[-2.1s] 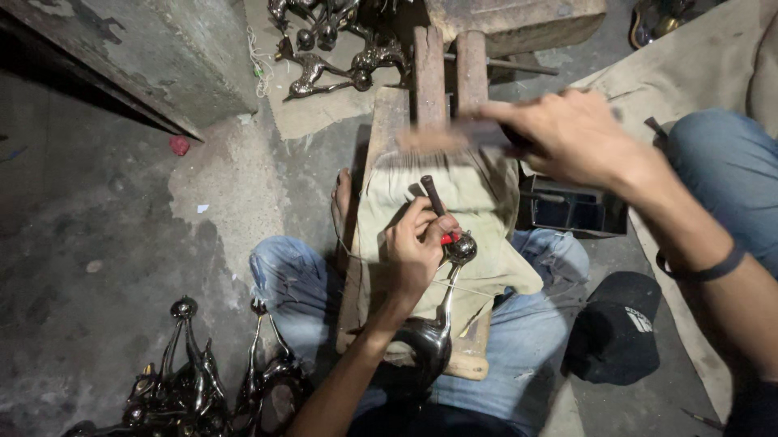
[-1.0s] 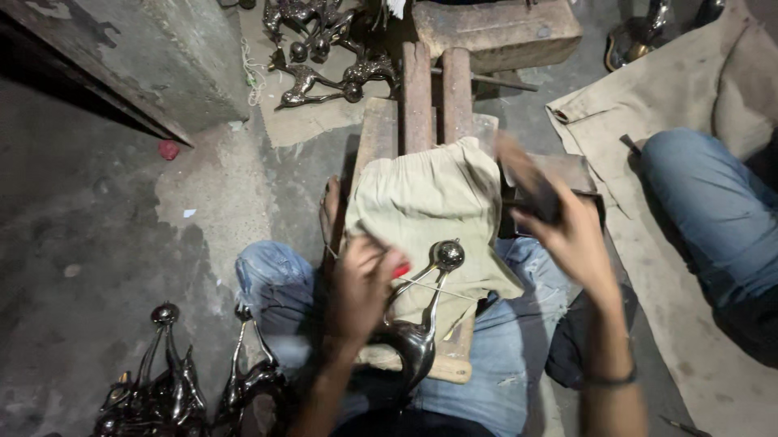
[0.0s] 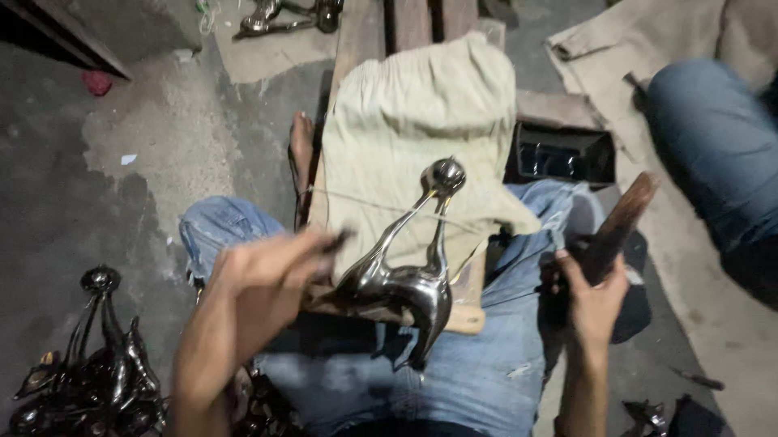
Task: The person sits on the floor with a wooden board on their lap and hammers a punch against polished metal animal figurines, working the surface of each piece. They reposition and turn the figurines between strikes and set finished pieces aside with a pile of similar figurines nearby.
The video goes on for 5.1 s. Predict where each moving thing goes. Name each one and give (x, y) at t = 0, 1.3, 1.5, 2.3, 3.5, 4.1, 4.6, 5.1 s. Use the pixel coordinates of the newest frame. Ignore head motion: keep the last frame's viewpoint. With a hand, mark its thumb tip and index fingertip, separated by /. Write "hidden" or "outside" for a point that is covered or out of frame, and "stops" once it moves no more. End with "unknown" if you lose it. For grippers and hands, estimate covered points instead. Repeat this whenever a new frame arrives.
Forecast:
wooden mallet stick: (616, 231) (658, 239) (563, 223) (674, 263) (578, 203) (662, 216) (575, 205) (653, 244)
metal punch: (331, 249) (481, 188) (474, 204) (479, 192) (478, 189) (475, 182) (476, 189) (480, 199)
left hand: (324, 252)/(334, 230) (468, 186)/(492, 181) (468, 203)/(487, 192) (466, 190)/(487, 185) (463, 201)/(480, 180) (461, 192)/(481, 172) (467, 206)/(482, 184) (456, 198)/(482, 188)
right hand: (561, 254)/(580, 245) (605, 214)/(624, 200) (603, 230)/(584, 191) (602, 239)/(620, 211) (594, 209)/(596, 173) (599, 224)/(602, 180) (618, 232)/(621, 227) (607, 238)/(592, 184)

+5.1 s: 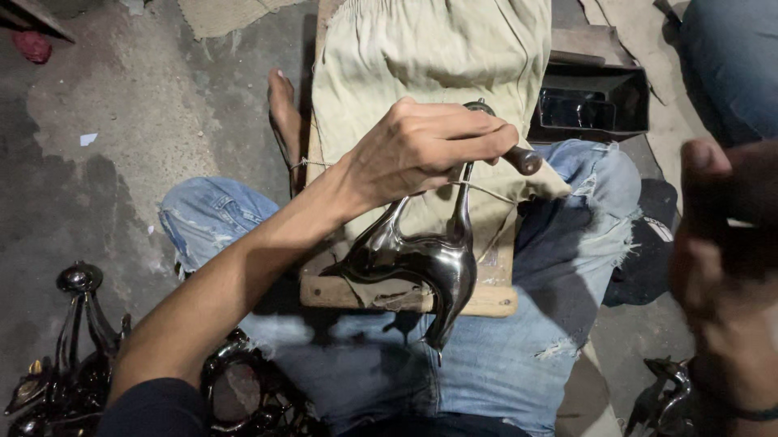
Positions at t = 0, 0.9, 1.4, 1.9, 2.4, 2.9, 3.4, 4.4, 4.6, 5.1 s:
wooden mallet stick: (744, 194) (591, 181) (718, 242) (659, 208) (668, 196) (725, 192) (728, 201) (590, 123) (590, 107) (622, 225)
metal punch: (511, 152) (496, 145) (468, 97) (559, 139) (559, 143) (549, 125) (529, 131) (508, 135) (531, 129) (380, 104)
left hand: (481, 153)/(513, 137) (475, 152)/(508, 135) (480, 108)/(492, 95) (507, 140)/(568, 126) (508, 135)/(578, 125) (488, 117)/(573, 106) (479, 129)/(534, 120) (482, 153)/(517, 129) (481, 124)/(539, 113) (399, 128)/(405, 106)
right hand: (674, 190)/(661, 121) (664, 197)/(645, 155) (645, 237)/(711, 191) (585, 245)/(620, 233) (602, 231)/(671, 203) (645, 207)/(747, 167) (683, 215)/(688, 204) (642, 144)/(680, 86) (644, 168)/(646, 96) (556, 267)/(584, 241)

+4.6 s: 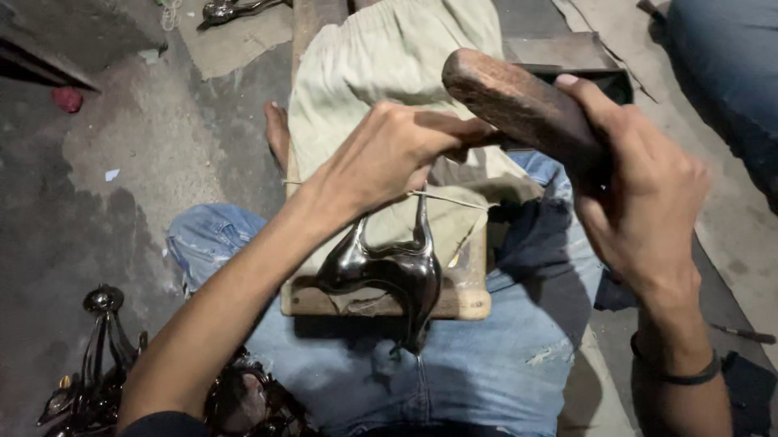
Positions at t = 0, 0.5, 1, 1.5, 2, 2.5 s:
wooden mallet stick: (532, 115) (595, 225) (399, 337) (469, 340) (478, 337) (509, 356)
metal punch: (484, 140) (334, 128) (308, 194) (241, 240) (339, 209) (324, 115)
polished metal deer figurine: (391, 261) (391, 261) (390, 246) (385, 262) (403, 272) (394, 271)
left hand: (439, 138)/(488, 124) (354, 148)/(357, 128) (330, 205)/(324, 189) (286, 264)/(271, 236) (383, 252)/(374, 199) (341, 134)/(340, 107)
right hand: (593, 168)/(577, 101) (532, 270)/(560, 243) (425, 367)/(426, 324) (428, 355)/(447, 315) (415, 358)/(428, 330) (441, 354)/(452, 348)

